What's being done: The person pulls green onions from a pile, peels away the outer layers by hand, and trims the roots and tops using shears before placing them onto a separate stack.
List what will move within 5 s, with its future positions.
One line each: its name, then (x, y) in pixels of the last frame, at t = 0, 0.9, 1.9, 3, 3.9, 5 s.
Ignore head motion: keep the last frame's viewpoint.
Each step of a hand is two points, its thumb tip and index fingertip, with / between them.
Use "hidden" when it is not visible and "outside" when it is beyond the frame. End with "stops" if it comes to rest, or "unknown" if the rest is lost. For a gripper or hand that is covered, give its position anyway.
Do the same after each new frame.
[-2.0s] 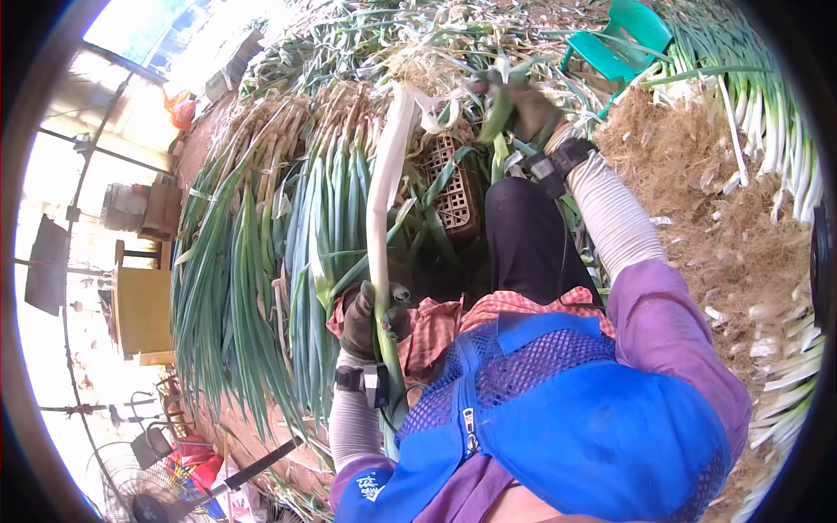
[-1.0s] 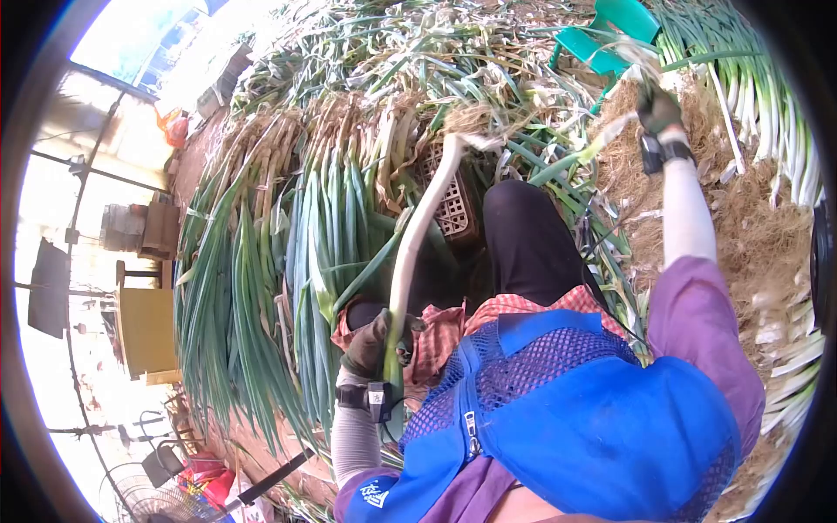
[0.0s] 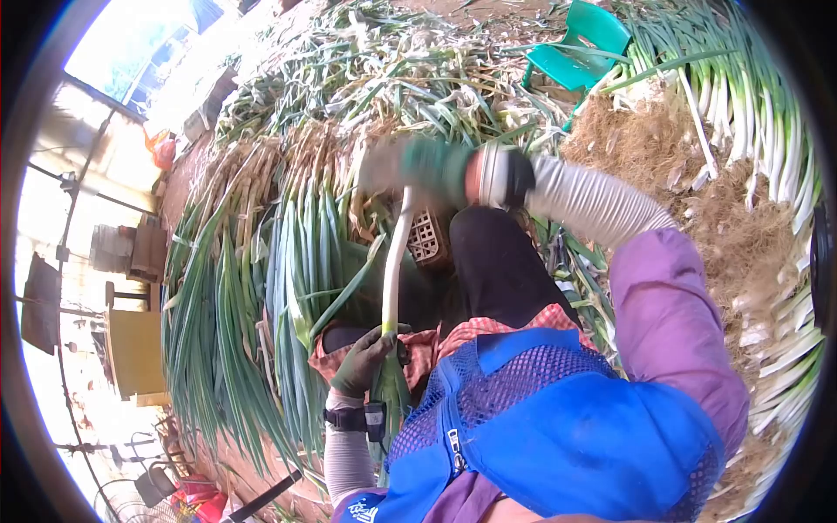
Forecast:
metal air nozzle tool with hose: hidden hidden (561, 254) (562, 243) (404, 197) (382, 207)
bunch of green onions: (289, 255) (289, 255) (289, 255) (289, 255) (295, 243) (320, 243)
left hand: (391, 334)/(405, 328) (363, 252)/(372, 244) (418, 313)/(420, 311) (260, 271)/(255, 280) (280, 232)/(270, 245) (309, 227)/(304, 239)

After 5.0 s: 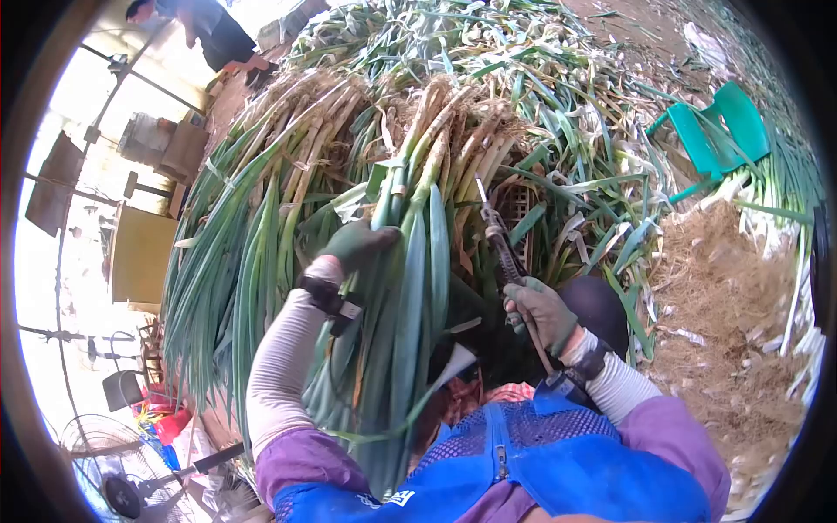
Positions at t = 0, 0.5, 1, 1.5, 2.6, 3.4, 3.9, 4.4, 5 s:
metal air nozzle tool with hose: (504, 251) (517, 325) (511, 328) (531, 340) (530, 296) (525, 266) (515, 309) (525, 319) (523, 317)
bunch of green onions: (399, 248) (383, 273) (376, 285) (376, 285) (376, 285) (376, 285) (376, 285) hidden hidden
green onion: hidden hidden (490, 365) (465, 370) (469, 375) (468, 366) (484, 383) stops
green onion: hidden hidden hidden hidden hidden hidden hidden (375, 255) (419, 260)
left hand: (393, 228)/(378, 234) (362, 262)/(342, 268) (484, 378)/(469, 367) (463, 366)/(459, 356) (468, 376)/(461, 359) (465, 373)/(459, 361) (459, 388)/(445, 370) (368, 288)/(349, 283) (441, 289)/(400, 257)
right hand: (514, 287)/(511, 291) (528, 362)/(540, 350) (508, 348)/(531, 311) (526, 384)/(534, 362) (523, 327)/(538, 317) (519, 297)/(531, 301) (513, 343)/(531, 326) (519, 357)/(538, 340) (517, 352)/(537, 334)

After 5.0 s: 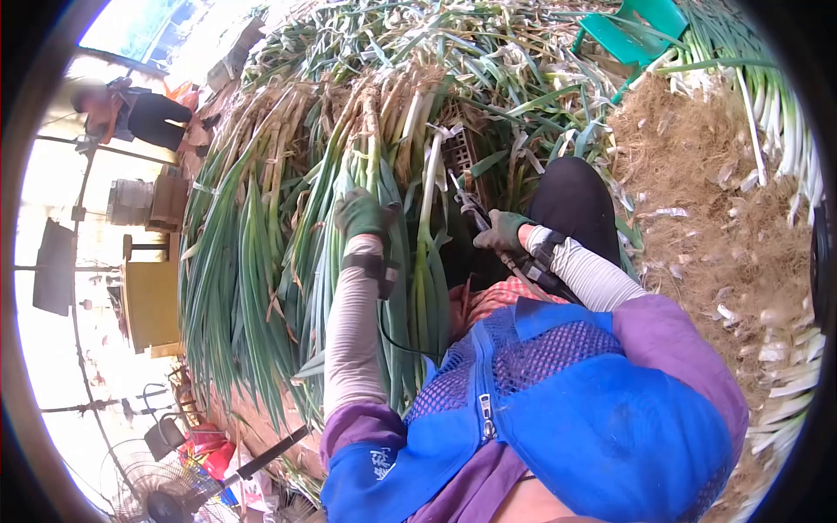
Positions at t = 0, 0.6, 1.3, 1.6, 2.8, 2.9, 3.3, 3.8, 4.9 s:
metal air nozzle tool with hose: (475, 213) (476, 217) (491, 244) (473, 204) (465, 203) (458, 185) (473, 239) (465, 171) (480, 216)
green onion: (371, 190) (419, 229) (434, 227) (435, 231) (438, 230) (439, 231) (434, 223) (433, 247) (433, 245)
left hand: (395, 207)/(357, 193) (434, 245)/(422, 244) (439, 237)/(428, 239) (440, 243)/(433, 247) (450, 244)/(429, 248) (450, 244)/(429, 248) (422, 237)/(434, 237) (436, 254)/(445, 261) (360, 224)/(347, 231)
right hand: (478, 243)/(497, 229) (478, 242)/(491, 239) (505, 280)/(516, 263) (475, 234)/(492, 229) (474, 231)/(488, 230) (468, 217)/(482, 224) (484, 268)/(496, 259) (467, 208)/(485, 210) (488, 247)/(504, 235)

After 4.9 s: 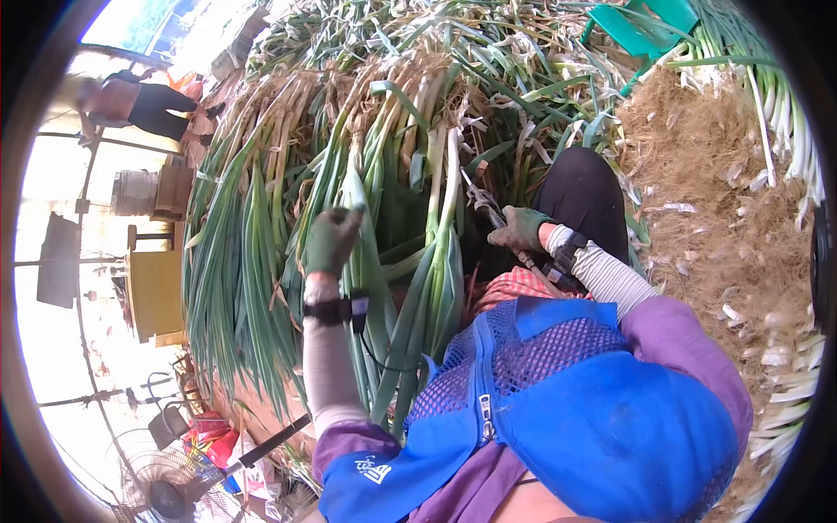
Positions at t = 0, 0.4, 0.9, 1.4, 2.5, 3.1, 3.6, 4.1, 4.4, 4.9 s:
metal air nozzle tool with hose: (485, 205) (487, 206) (485, 206) (490, 236) (464, 156) (470, 179) (494, 201) (489, 194) (480, 229) (470, 232)
green onion: (353, 196) (342, 196) (395, 218) (428, 196) (444, 196) (447, 223) (439, 203) stops
green onion: hidden hidden hidden hidden hidden hidden (367, 181) (412, 207) (416, 195) (422, 200)
left hand: (363, 213)/(350, 219) (350, 207)/(341, 204) (406, 250)/(377, 237) (427, 214)/(421, 210) (434, 205)/(428, 215) (448, 254)/(432, 260) (375, 199)/(353, 180) (405, 244)/(392, 241) (418, 206)/(412, 206) (422, 215)/(418, 214)
right hand: (493, 237)/(510, 226) (493, 238)/(510, 224) (489, 236)/(507, 224) (509, 278)/(520, 261) (465, 187)/(487, 181) (477, 206)/(494, 203) (499, 235)/(516, 220) (493, 225)/(510, 214) (494, 268)/(505, 249) (484, 266)/(497, 247)

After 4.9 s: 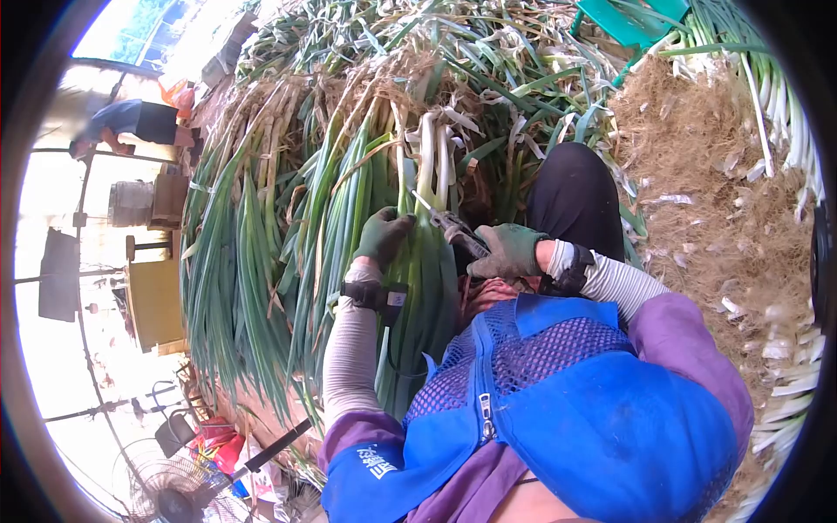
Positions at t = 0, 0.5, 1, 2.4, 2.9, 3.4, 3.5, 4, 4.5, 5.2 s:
metal air nozzle tool with hose: (459, 234) (431, 171) (427, 162) (480, 188) (480, 187) (478, 187) (482, 187) (479, 189) (486, 200) (476, 227)
green onion: (403, 209) (409, 221) (408, 237) (385, 240) (385, 240) hidden hidden hidden hidden hidden
green onion: hidden hidden hidden (347, 190) (336, 199) (398, 197) (396, 186) (400, 165) (405, 174) (410, 172)
left hand: (411, 218)/(408, 217) (419, 230)/(417, 226) (421, 253)/(421, 246) (352, 199)/(330, 193) (328, 219)/(319, 222) (396, 213)/(401, 214) (409, 198)/(390, 196) (408, 193)/(394, 190) (418, 193)/(409, 195) (411, 182)/(409, 199)
right hand: (473, 269)/(487, 248) (439, 203)/(458, 193) (437, 196)/(453, 187) (489, 222)/(505, 212) (487, 219)/(503, 209) (486, 226)/(502, 213) (486, 222)/(501, 214) (479, 221)/(492, 213) (484, 230)/(495, 227) (488, 270)/(505, 253)

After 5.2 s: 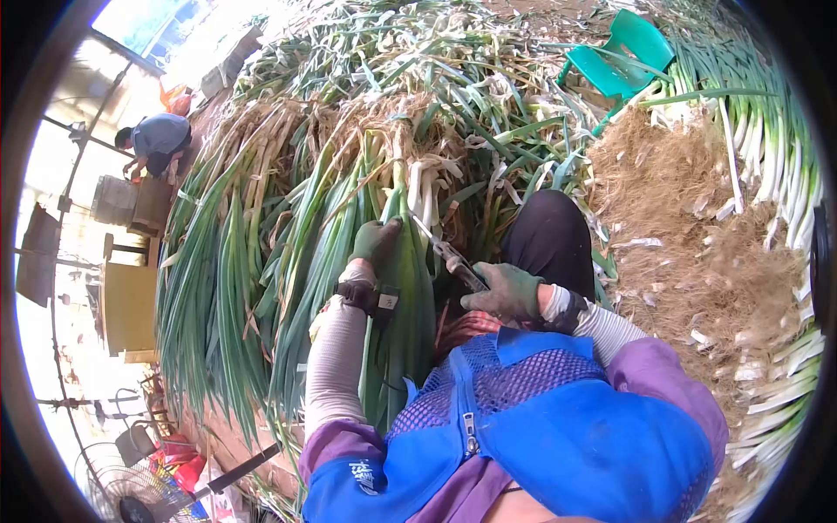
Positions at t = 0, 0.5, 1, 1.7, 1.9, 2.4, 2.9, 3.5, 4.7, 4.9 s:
metal air nozzle tool with hose: (456, 264) (425, 184) (413, 178) (422, 169) (418, 188) (454, 213) (455, 209) (452, 216) (461, 265) (459, 267)
green onion: (396, 209) (401, 218) (401, 216) (402, 240) (411, 243) (397, 235) (397, 235) hidden hidden hidden
green onion: hidden hidden hidden hidden hidden (334, 219) (307, 208) (370, 207) (403, 230) (405, 230)
left hand: (396, 219)/(392, 235) (393, 231)/(398, 241) (388, 230)/(374, 223) (415, 259)/(399, 256) (425, 269)/(403, 264) (354, 248)/(323, 223) (312, 230)/(302, 221) (374, 222)/(363, 228) (405, 245)/(384, 242) (412, 247)/(386, 241)
right hand: (466, 304)/(482, 290) (423, 208)/(445, 212) (417, 205)/(436, 210) (421, 199)/(440, 190) (426, 216)/(444, 202) (453, 242)/(472, 238) (454, 238)/(473, 232) (452, 245)/(472, 233) (469, 298)/(486, 286) (466, 301)/(485, 291)

